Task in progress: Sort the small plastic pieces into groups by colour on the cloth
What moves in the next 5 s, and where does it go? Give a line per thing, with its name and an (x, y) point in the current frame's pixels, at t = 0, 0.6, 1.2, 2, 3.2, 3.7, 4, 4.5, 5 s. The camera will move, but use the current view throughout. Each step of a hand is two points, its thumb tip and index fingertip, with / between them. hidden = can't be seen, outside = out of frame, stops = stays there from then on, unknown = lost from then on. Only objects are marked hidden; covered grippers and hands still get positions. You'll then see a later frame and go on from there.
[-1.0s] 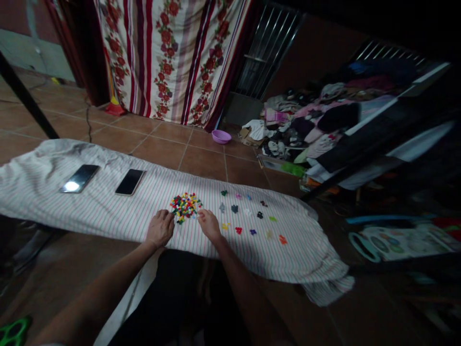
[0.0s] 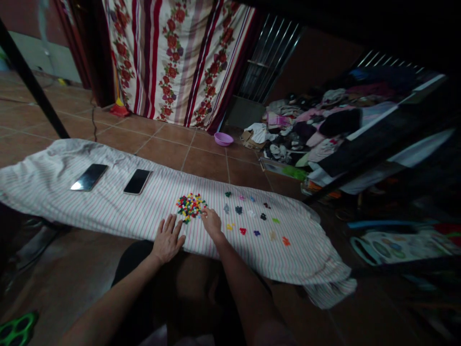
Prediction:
small green plastic piece: (203, 212) (204, 213) (219, 202) (230, 194) hidden hidden hidden hidden hidden
right hand: (203, 215)/(201, 212) (206, 216)/(202, 214) (221, 205)/(218, 202) (233, 195)/(230, 193) (202, 213)/(198, 211) (199, 216)/(195, 212) stops

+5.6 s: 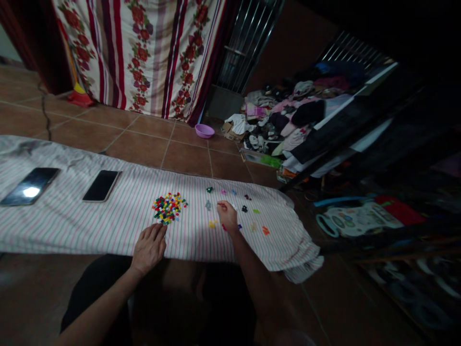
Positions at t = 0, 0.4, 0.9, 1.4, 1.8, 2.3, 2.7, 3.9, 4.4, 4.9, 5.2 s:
small dark brown plastic piece: (218, 204) (245, 201) (250, 199) (250, 197) (250, 198) hidden hidden hidden hidden hidden hidden
small pink plastic piece: hidden hidden hidden hidden hidden hidden hidden (182, 211) (188, 208) (215, 193) (214, 189)
right hand: (219, 206)/(217, 205) (248, 203)/(245, 201) (254, 202)/(251, 200) (253, 200)/(250, 197) (254, 200)/(251, 197) (224, 201)/(220, 199) (187, 217)/(183, 215) (183, 214)/(181, 212) (188, 211)/(187, 208) (216, 194)/(214, 192) (216, 191)/(214, 189)

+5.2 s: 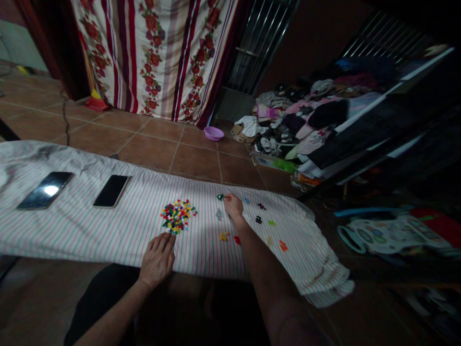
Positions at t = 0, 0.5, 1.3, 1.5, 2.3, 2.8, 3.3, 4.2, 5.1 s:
small purple plastic piece: hidden hidden hidden hidden (187, 222) (189, 221) (222, 231) (243, 243) (248, 242)
right hand: (227, 199)/(225, 197) (226, 198)/(222, 196) (202, 213)/(198, 212) (189, 222)/(185, 221) (189, 225)/(183, 222) (191, 223)/(186, 223) (222, 235)/(222, 231) (244, 249)/(239, 241) (245, 247)/(243, 240)

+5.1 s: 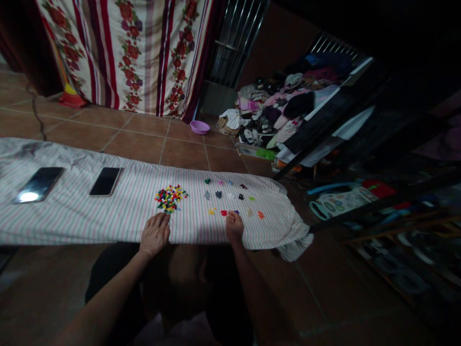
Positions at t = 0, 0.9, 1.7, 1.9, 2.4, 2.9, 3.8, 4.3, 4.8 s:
small light blue plastic piece: hidden (178, 208) (187, 210) (199, 204) (233, 190) (234, 182) (232, 181) hidden hidden
left hand: (167, 226)/(170, 216) (172, 230)/(170, 217) (170, 229)/(171, 218) (170, 226)/(170, 223) (176, 226)/(175, 227) stops
right hand: (230, 217)/(228, 213) (180, 211)/(178, 209) (187, 213)/(184, 211) (200, 207)/(197, 204) (235, 193)/(231, 191) (236, 184)/(233, 182) (235, 183)/(232, 181) (196, 192)/(191, 191) (190, 197)/(185, 194)

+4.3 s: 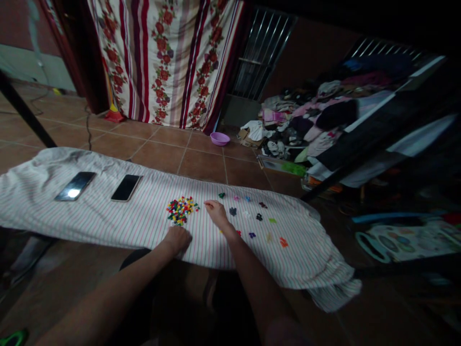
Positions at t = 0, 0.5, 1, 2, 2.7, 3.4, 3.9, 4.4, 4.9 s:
small pink plastic piece: hidden (198, 207) (199, 210) hidden (230, 195) (227, 195) hidden hidden hidden

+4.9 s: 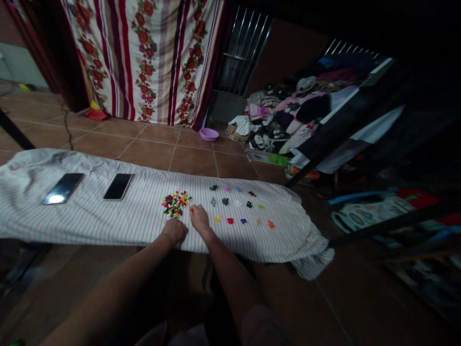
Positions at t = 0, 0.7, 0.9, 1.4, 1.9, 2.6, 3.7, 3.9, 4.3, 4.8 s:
small red plastic piece: (191, 209) (229, 216) (229, 218) (229, 221) (229, 222) hidden hidden hidden hidden hidden
small yellow plastic piece: hidden hidden hidden hidden hidden (189, 206) (189, 211) (191, 214) (193, 219) (209, 216)
right hand: (192, 211)/(189, 211) (230, 218)/(226, 217) (229, 219)/(226, 218) (227, 221)/(224, 220) (227, 218)/(223, 217) (191, 211)/(186, 206) (191, 213)/(189, 211) (192, 216)/(191, 215) (195, 224)/(191, 221) (211, 221)/(206, 217)

